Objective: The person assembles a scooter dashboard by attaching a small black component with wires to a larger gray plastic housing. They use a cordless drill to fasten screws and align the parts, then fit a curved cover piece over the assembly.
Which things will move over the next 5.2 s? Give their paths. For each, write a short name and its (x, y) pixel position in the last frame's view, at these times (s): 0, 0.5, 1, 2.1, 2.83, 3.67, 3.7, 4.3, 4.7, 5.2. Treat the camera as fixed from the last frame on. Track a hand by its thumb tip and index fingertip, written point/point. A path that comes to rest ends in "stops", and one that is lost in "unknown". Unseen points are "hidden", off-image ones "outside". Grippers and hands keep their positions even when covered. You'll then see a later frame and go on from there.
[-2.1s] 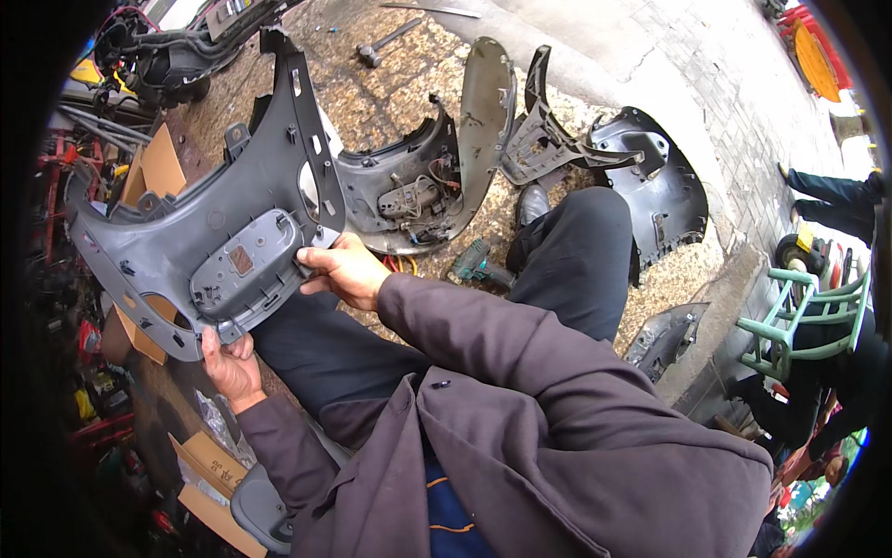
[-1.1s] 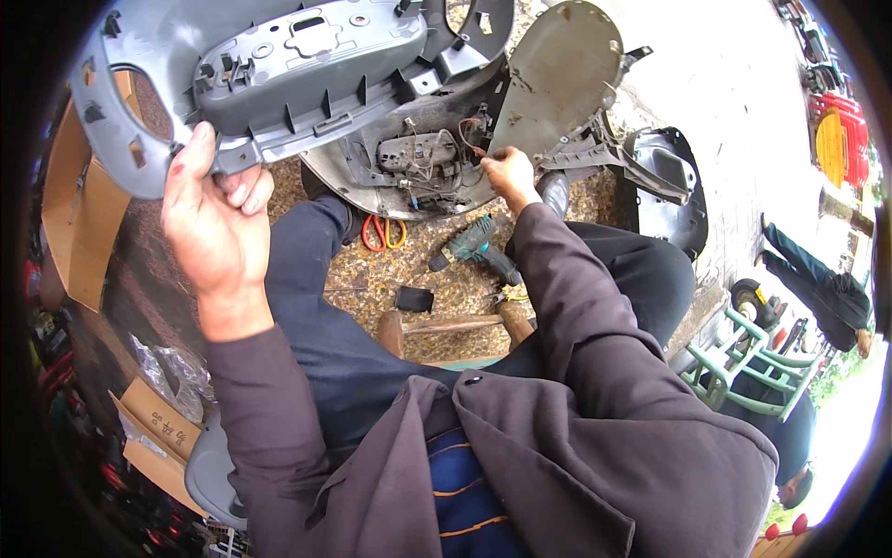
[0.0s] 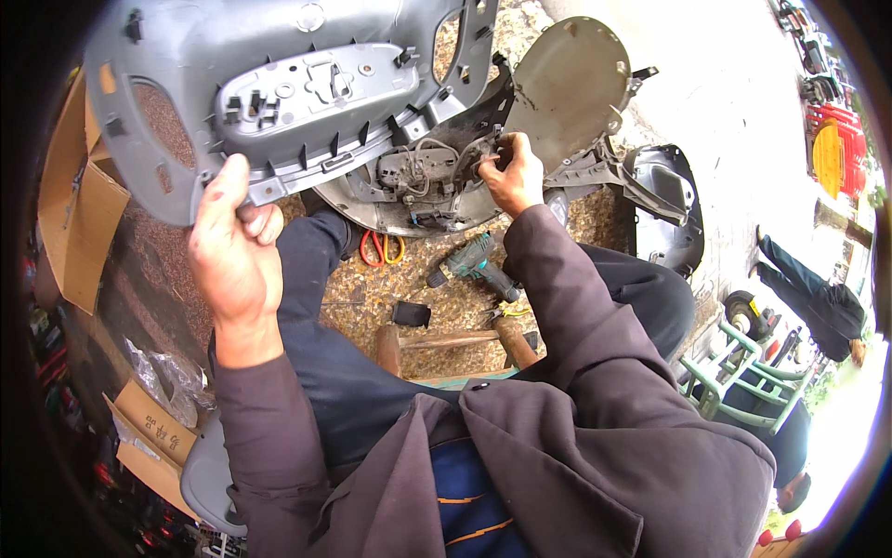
large gray plastic housing: (300, 63) (359, 89) (402, 90) (424, 82) (425, 75) (412, 77) (412, 76) (362, 174) (306, 347) (285, 329)
small black component with wires: (481, 153) (499, 170) (510, 146) (516, 139) (519, 135) (522, 138) (522, 137) (529, 191) (480, 314) (438, 305)
left hand: (223, 170)/(234, 165) (281, 183)/(285, 186) (309, 188)/(299, 183) (318, 192)/(314, 204) (316, 195)/(314, 206) (296, 185)/(301, 204) (294, 185)/(301, 206) (286, 328)/(307, 326) (317, 443)/(325, 453) (360, 502)/(359, 506)
right hand: (487, 156)/(501, 144) (518, 162)/(533, 142) (536, 119)/(546, 114) (543, 113)/(554, 114) (541, 116)/(554, 114) (553, 123)/(558, 108) (558, 121)/(561, 107) (541, 130)/(527, 131) (442, 230)/(428, 208) (403, 233)/(398, 201)

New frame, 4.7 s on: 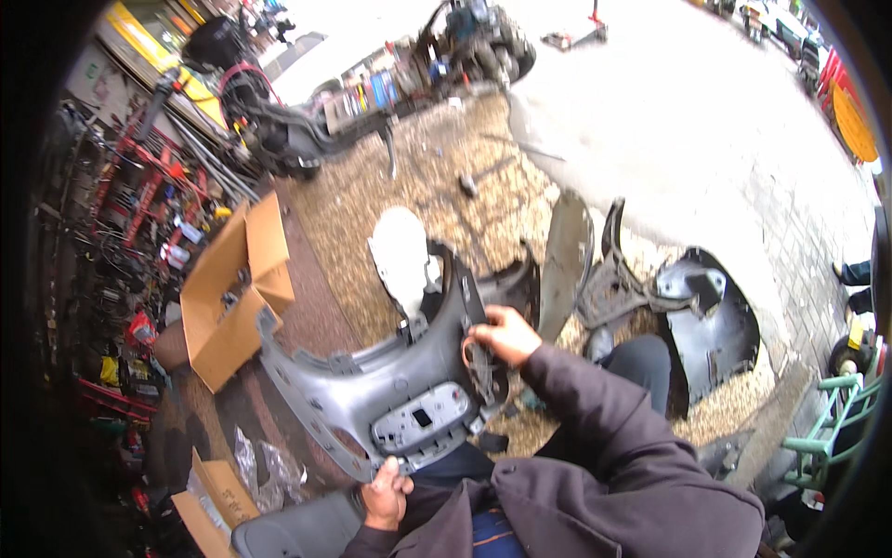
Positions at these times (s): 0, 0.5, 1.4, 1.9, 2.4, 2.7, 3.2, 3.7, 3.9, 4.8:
large gray plastic housing: (397, 384) (389, 384) (369, 388) (380, 377) (384, 380) stops
small black component with wires: (481, 363) (465, 364) (446, 354) (446, 357) (449, 358) (455, 355) stops
left hand: (386, 457)/(389, 468) (397, 487)/(395, 495) (456, 359)/(430, 350) (449, 360)/(427, 353) (444, 358)/(422, 353) (458, 357)/(432, 349) (465, 360)/(448, 342) (467, 363)/(454, 345) stops
right hand: (469, 331)/(464, 323) (454, 338)/(455, 326) (466, 361)/(443, 330) (470, 369)/(446, 337) (483, 373)/(454, 334) (492, 371)/(464, 333) (488, 374)/(469, 343) (479, 402)/(477, 395) (478, 399)/(476, 389) (475, 401)/(476, 387)

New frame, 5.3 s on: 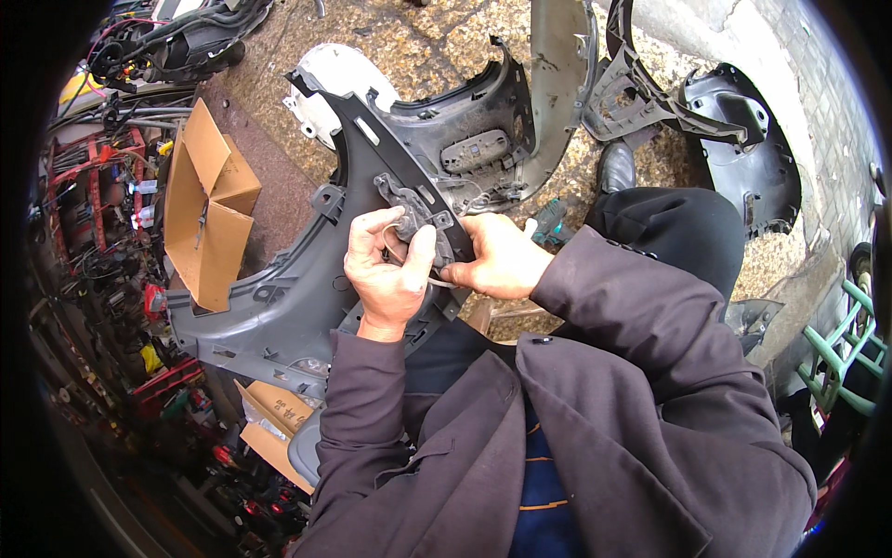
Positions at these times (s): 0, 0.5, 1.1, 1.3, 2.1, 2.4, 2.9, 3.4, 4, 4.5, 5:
large gray plastic housing: (315, 290) (319, 292) (322, 290) stops
small black component with wires: (414, 220) (419, 222) (423, 219) (424, 217) (427, 232) (436, 228) (435, 225) (429, 232) (419, 237) (420, 239) (423, 223)
left hand: (427, 233)/(399, 212) (423, 234)/(405, 213) (425, 227)/(410, 210) (428, 226)/(411, 207) (438, 228)/(408, 207) (443, 222)/(414, 204) (448, 222)/(417, 205) (439, 228)/(413, 215) stops
right hand: (444, 274)/(448, 257) (429, 264)/(433, 236) (421, 251)/(421, 224) (428, 251)/(429, 230) (405, 203)/(404, 188) (414, 196)/(410, 180) (411, 195)/(402, 177) (405, 202)/(402, 201) (398, 202)/(415, 225) (403, 201)/(419, 239) (415, 182)/(437, 178)

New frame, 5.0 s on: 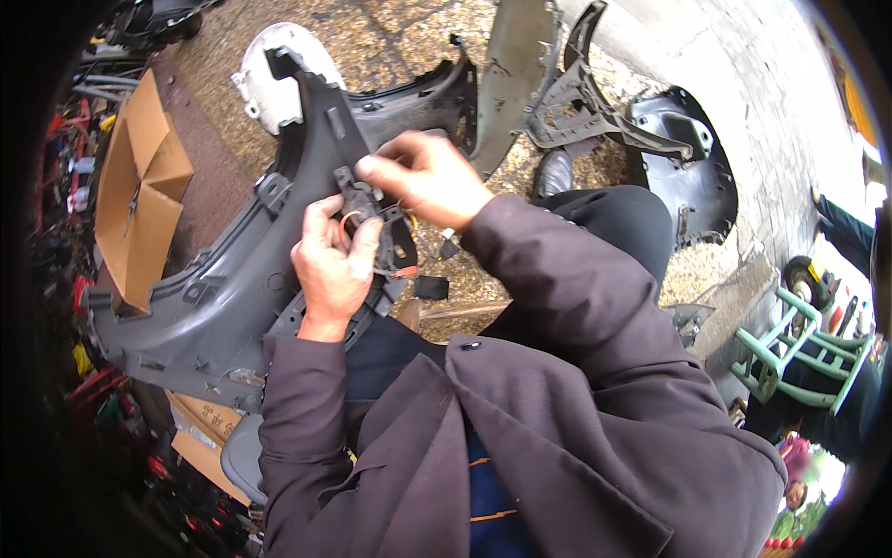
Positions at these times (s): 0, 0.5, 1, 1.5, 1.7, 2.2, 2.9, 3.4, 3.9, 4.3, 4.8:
large gray plastic housing: (262, 286) (262, 290) (264, 284) (264, 284) (264, 282) (249, 280) (256, 286) (264, 291) (256, 296) (238, 266) (234, 227)
small black component with wires: (365, 216) (369, 226) (367, 231) (368, 230) (369, 229) hidden hidden (369, 214) (350, 212) (326, 230) (331, 228)
left hand: (375, 221)/(350, 204) (389, 216)/(353, 199) (382, 217)/(352, 202) (383, 216)/(354, 201) (382, 221)/(357, 208) (387, 220)/(356, 209) (385, 224)/(355, 209) (381, 216)/(349, 201) (357, 216)/(332, 203) (332, 243)/(299, 221) (337, 248)/(296, 221)
right hand: (362, 172)/(381, 171) (352, 179)/(351, 171) (344, 180)/(358, 167) (341, 179)/(359, 167) (346, 179)/(361, 169) (349, 179)/(363, 166) (350, 187)/(365, 159) (409, 180)/(417, 175) (477, 174)/(488, 167) (494, 240)/(499, 237) (493, 255)/(504, 240)

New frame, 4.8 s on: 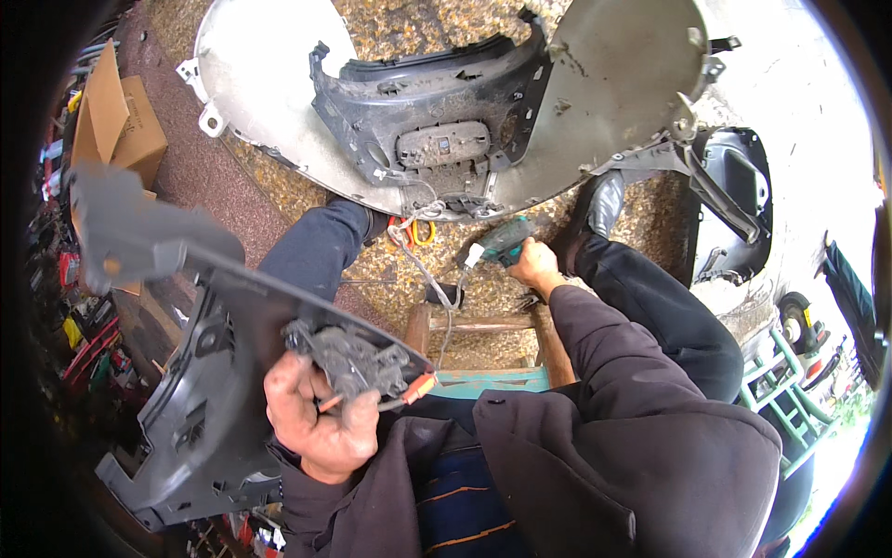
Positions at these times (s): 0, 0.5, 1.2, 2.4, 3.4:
large gray plastic housing: (223, 384) (247, 468) (243, 481) (245, 464) (283, 489)
small black component with wires: (355, 363) (359, 363) (361, 366) (387, 355) (441, 374)
teal cordless drill: (505, 241) (539, 269) hidden hidden hidden
left hand: (370, 399)/(302, 348) (371, 351)/(327, 320) (388, 353)/(340, 317) (405, 336)/(357, 293) (461, 364)/(416, 324)
right hand: (514, 266)/(528, 249) (568, 269)/(583, 235) unknown

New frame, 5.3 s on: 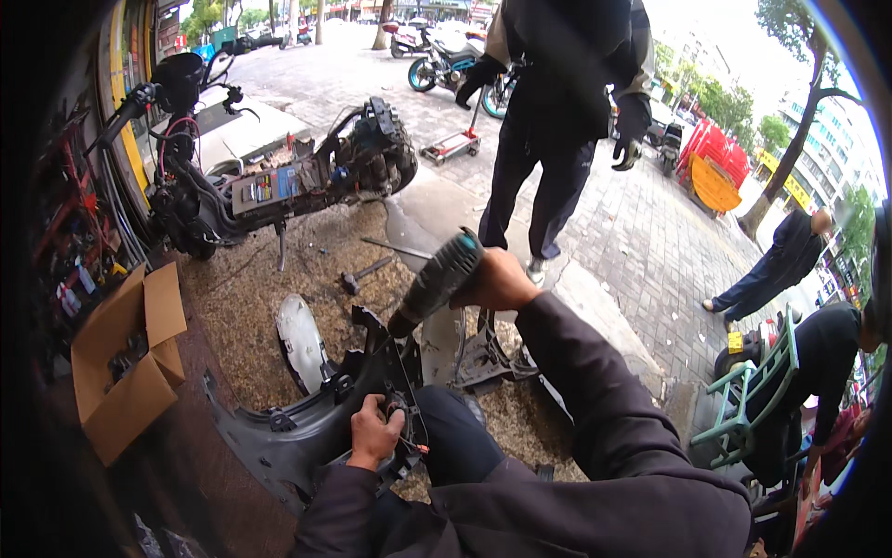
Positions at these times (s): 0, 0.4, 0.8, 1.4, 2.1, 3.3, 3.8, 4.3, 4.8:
large gray plastic housing: (314, 432) (298, 443) (298, 443) (298, 443) (298, 443) (298, 443) (298, 443) (326, 440) (331, 436)
small black component with wires: (397, 412) (398, 414) (398, 414) (398, 414) (398, 414) (398, 414) (398, 414) (412, 408) (415, 413)
teal cordless drill: (440, 279) (479, 330) (484, 351) (484, 356) (478, 365) (463, 394) (474, 392) (553, 381) (548, 399)
left hand: (398, 412)/(383, 403) (372, 412)/(375, 390) (362, 389)/(367, 388) (363, 389)/(370, 384) (353, 384)/(357, 389) (336, 380)/(343, 388) (320, 380)/(354, 383) (402, 403)/(390, 395) (413, 426)/(395, 398)
right hand: (454, 308)/(458, 279) (473, 363)/(475, 334) (482, 384)/(483, 357) (480, 386)/(483, 361) (473, 395)/(474, 376) (457, 423)/(457, 402) (470, 423)/(463, 396) (546, 418)/(543, 393) (551, 431)/(541, 404)

